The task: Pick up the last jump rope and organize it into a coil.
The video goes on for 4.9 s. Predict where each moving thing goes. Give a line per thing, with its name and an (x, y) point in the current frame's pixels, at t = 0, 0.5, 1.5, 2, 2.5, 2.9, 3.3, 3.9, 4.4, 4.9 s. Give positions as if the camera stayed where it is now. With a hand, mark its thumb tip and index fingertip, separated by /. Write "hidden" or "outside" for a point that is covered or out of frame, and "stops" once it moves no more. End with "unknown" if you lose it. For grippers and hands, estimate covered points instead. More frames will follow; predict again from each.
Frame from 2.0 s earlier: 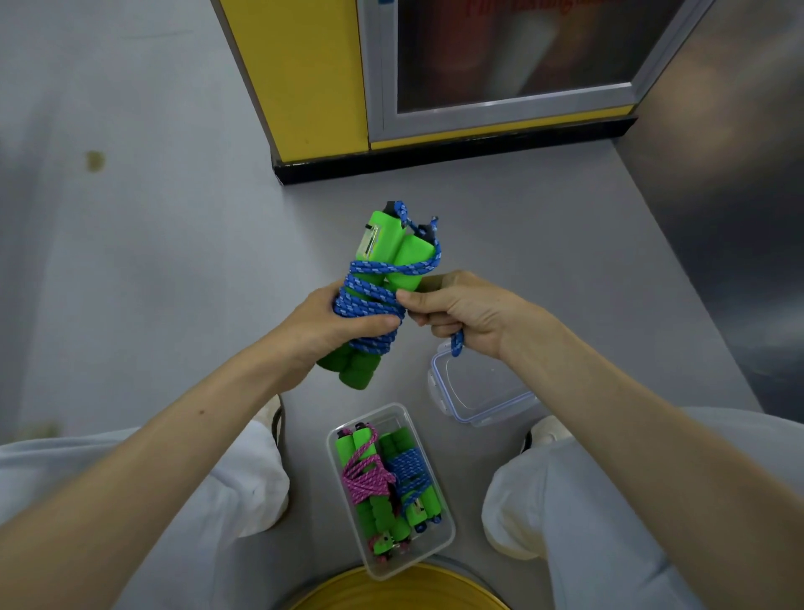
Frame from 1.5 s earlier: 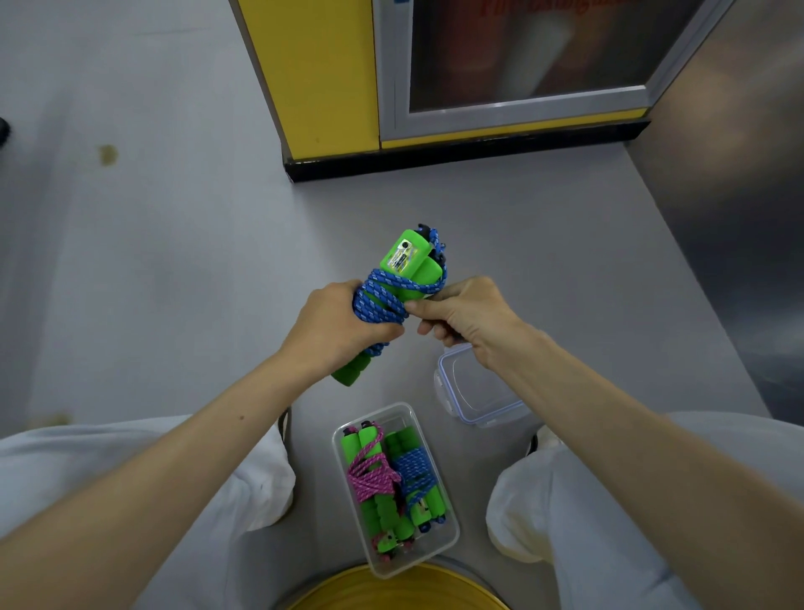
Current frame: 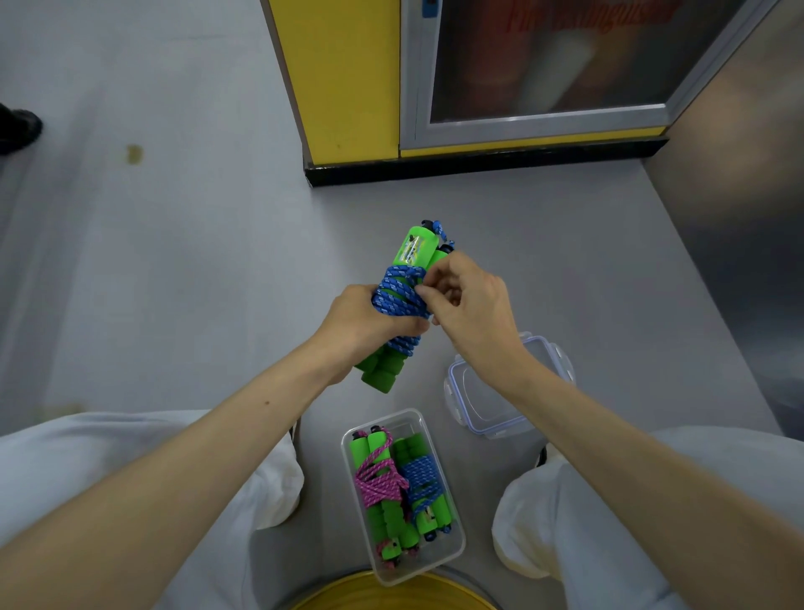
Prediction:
blue jump rope with green handles: (402, 302) (402, 311) (400, 312) (403, 323) (409, 321) (400, 321) (410, 319) (404, 323) (404, 319) (408, 309)
left hand: (429, 321)/(417, 309) (429, 331)/(418, 321) (420, 330)/(409, 322) (420, 346)/(409, 335) (428, 345)/(413, 335) (419, 347)/(403, 337) (427, 343)/(416, 334) (421, 345)/(403, 339) (425, 341)/(406, 332) (424, 330)/(405, 321)
right hand: (417, 286)/(424, 283) (409, 296)/(413, 286) (416, 307)/(420, 306) (415, 302)/(419, 285) (427, 305)/(431, 295) (419, 321)/(422, 318) (433, 318)/(437, 300) (424, 313)/(438, 324) (403, 308)/(406, 315) (411, 293)/(415, 296)

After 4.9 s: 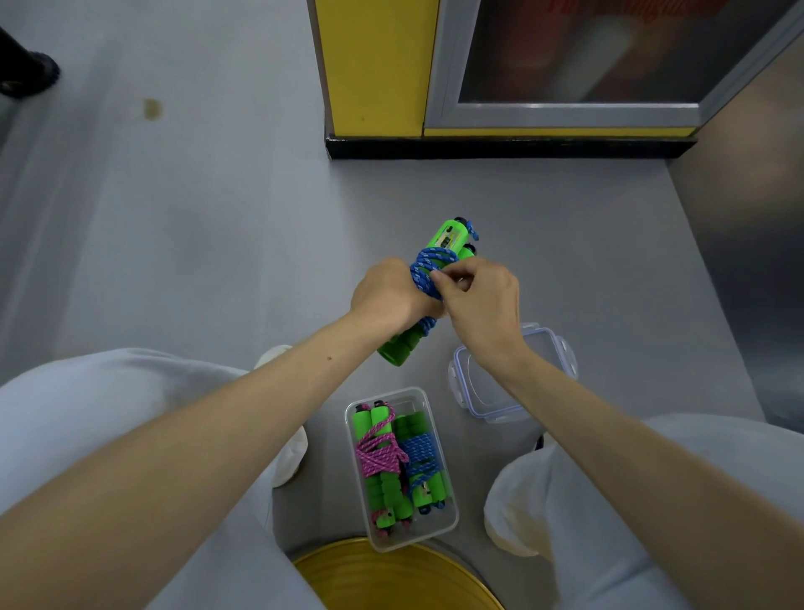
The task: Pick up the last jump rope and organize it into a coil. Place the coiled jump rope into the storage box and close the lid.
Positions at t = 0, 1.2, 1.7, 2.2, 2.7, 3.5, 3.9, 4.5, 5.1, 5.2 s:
blue jump rope with green handles: (431, 284) (431, 290) (423, 293) (417, 311) (424, 311) (422, 306) (437, 302) (400, 347) (420, 452) (421, 458)
left hand: (444, 306)/(426, 297) (452, 315)/(434, 304) (442, 319)/(428, 305) (437, 340)/(421, 325) (443, 338)/(425, 328) (446, 328)/(431, 321) (455, 275)/(448, 302) (400, 330)/(407, 342) (418, 445)/(413, 442) (417, 453)/(415, 449)
right hand: (436, 268)/(439, 272) (454, 282)/(454, 263) (446, 287)/(424, 272) (445, 323)/(437, 309) (449, 240)/(465, 267) (452, 240)/(455, 268) (441, 271)/(439, 280) (396, 318)/(393, 321) (417, 432)/(418, 432) (414, 438)/(419, 439)

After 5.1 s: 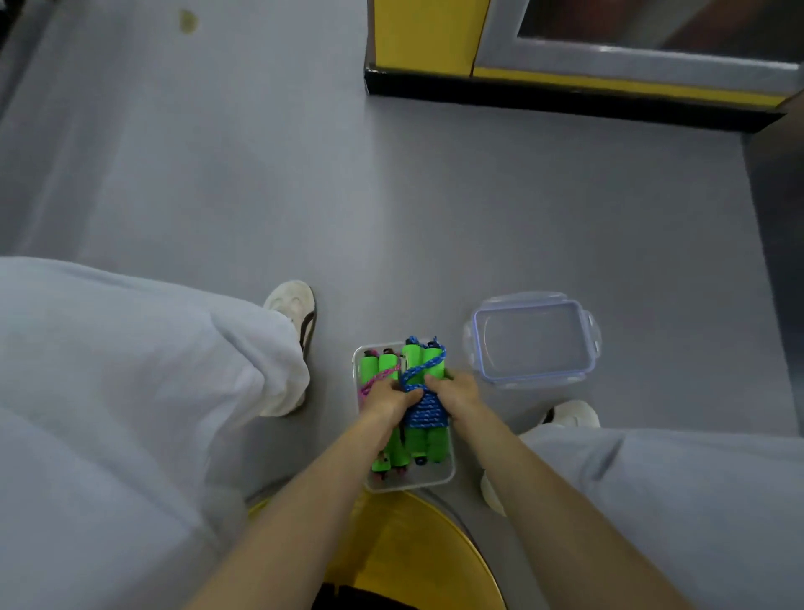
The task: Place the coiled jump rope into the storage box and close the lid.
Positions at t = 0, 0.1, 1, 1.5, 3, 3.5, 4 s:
blue jump rope with green handles: (425, 402) (425, 409) (419, 417) (415, 415) (426, 417) (429, 399) (446, 346)
clear plastic storage box: (403, 416) (403, 416) (403, 416) (403, 416) (403, 412) (406, 391) (426, 336)
left hand: (423, 394)/(418, 391) (421, 403)/(420, 399) (407, 420)/(402, 381) (388, 436)/(404, 397) (418, 385)/(360, 361) (388, 353)/(351, 360) (405, 333)/(384, 330)
right hand: (424, 382)/(424, 384) (421, 389)/(425, 391) (406, 443)/(422, 375) (407, 412)/(415, 370) (481, 401)/(482, 403) (451, 366)/(442, 378) (495, 385)/(496, 388)

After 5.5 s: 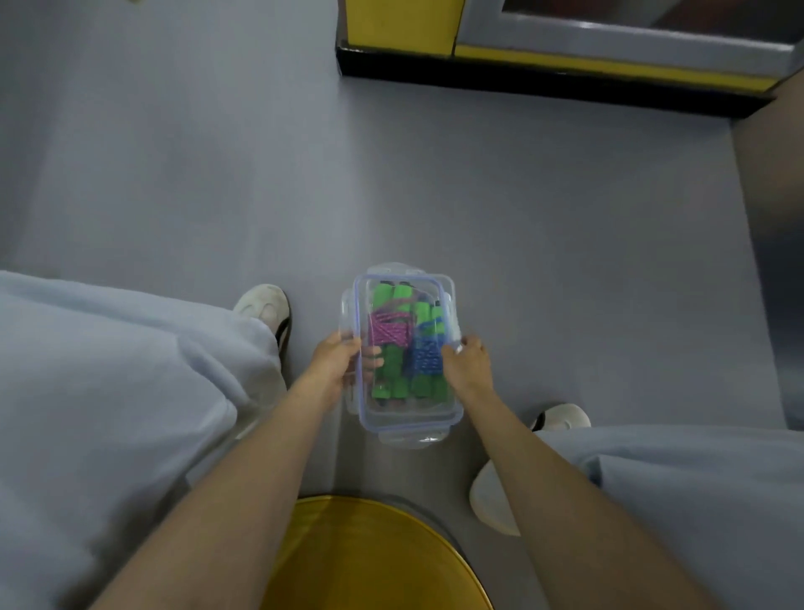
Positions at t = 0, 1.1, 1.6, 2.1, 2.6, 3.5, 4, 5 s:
blue jump rope with green handles: (428, 352) (428, 352) (428, 352) (428, 352) (428, 352) (428, 350) (425, 334) (426, 334)
left hand: (356, 342)/(366, 337) (366, 278)/(374, 274) (371, 280)/(370, 274) (382, 281)/(387, 256) (421, 277)/(418, 270) (404, 278)/(394, 261) (346, 308)/(340, 303) (367, 281)/(370, 275)
right hand: (448, 347)/(463, 343) (455, 280)/(452, 275) (461, 285)/(452, 273) (455, 297)/(443, 275) (456, 294)/(447, 274) (438, 347)/(453, 363) (475, 337)/(478, 336) (483, 343)/(484, 339)

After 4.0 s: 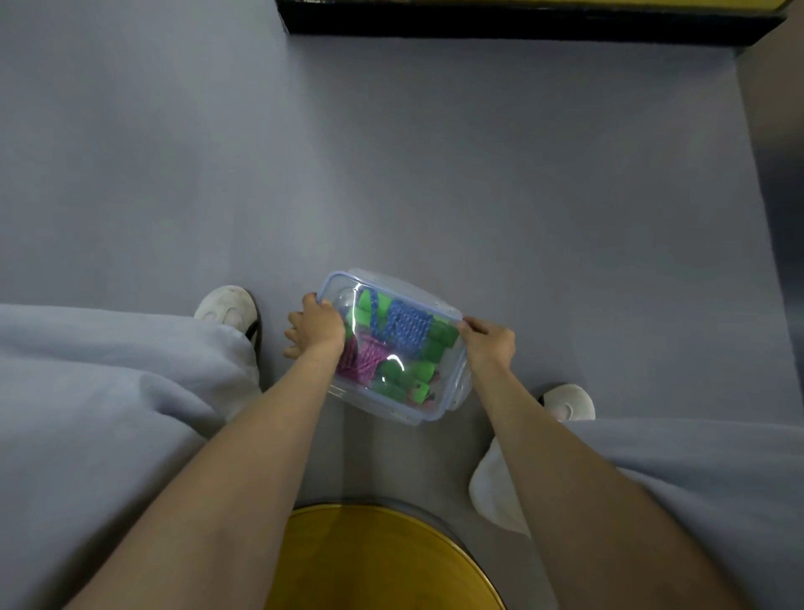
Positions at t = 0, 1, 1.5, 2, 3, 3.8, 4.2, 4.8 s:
blue jump rope with green handles: (406, 326) (407, 325) (408, 325) (406, 329) (397, 323) (400, 350) (399, 352) (385, 349)
clear plastic storage box: (389, 348) (391, 346) (384, 346) (384, 350) (382, 349) (412, 372) (414, 371) (405, 367)
clear lid with blue rim: (389, 346) (391, 344) (384, 344) (384, 348) (381, 347) (412, 370) (414, 369) (405, 365)
left hand: (316, 305)/(310, 300) (338, 272)/(339, 266) (356, 305)/(380, 280) (395, 296)/(381, 286) (434, 300)/(436, 304) (380, 306)/(382, 301) (401, 278)/(401, 282) (374, 280)/(378, 282)
right hand: (462, 324)/(465, 322) (471, 329)/(472, 324) (469, 329)/(468, 325) (470, 329)/(468, 326) (469, 318)/(470, 313) (476, 318)/(479, 315) (476, 317)/(481, 316) (461, 307)/(463, 301)

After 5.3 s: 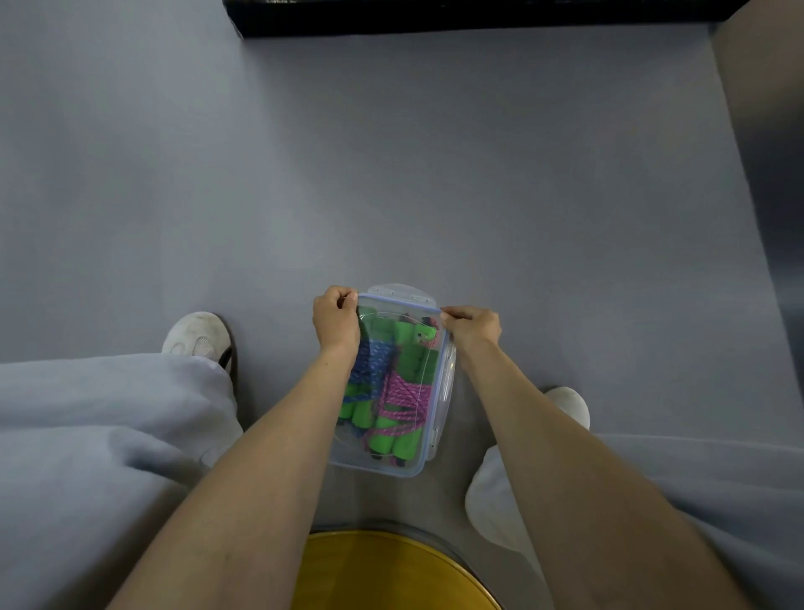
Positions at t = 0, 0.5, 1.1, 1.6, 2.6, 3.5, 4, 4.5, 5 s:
clear plastic storage box: (389, 385) (390, 386) (388, 386) (388, 387) (388, 353) (386, 357) (386, 359) (388, 358) (378, 362)
clear lid with blue rim: (389, 382) (390, 384) (388, 384) (388, 385) (388, 351) (386, 356) (386, 358) (388, 356) (378, 361)
left hand: (349, 295)/(356, 297) (385, 310)/(386, 300) (413, 308)/(410, 291) (422, 300)/(416, 305) (301, 310)/(307, 316) (355, 285)/(327, 302) (350, 288)/(323, 302) (358, 291)/(324, 300) (329, 299)/(301, 335)
right hand: (443, 318)/(445, 311) (445, 317)/(446, 310) (444, 316)/(445, 310) (443, 317)/(443, 311) (455, 313)/(456, 314) (441, 310)/(443, 327) (442, 309)/(443, 320) (420, 312)/(429, 315) (434, 318)/(435, 330)

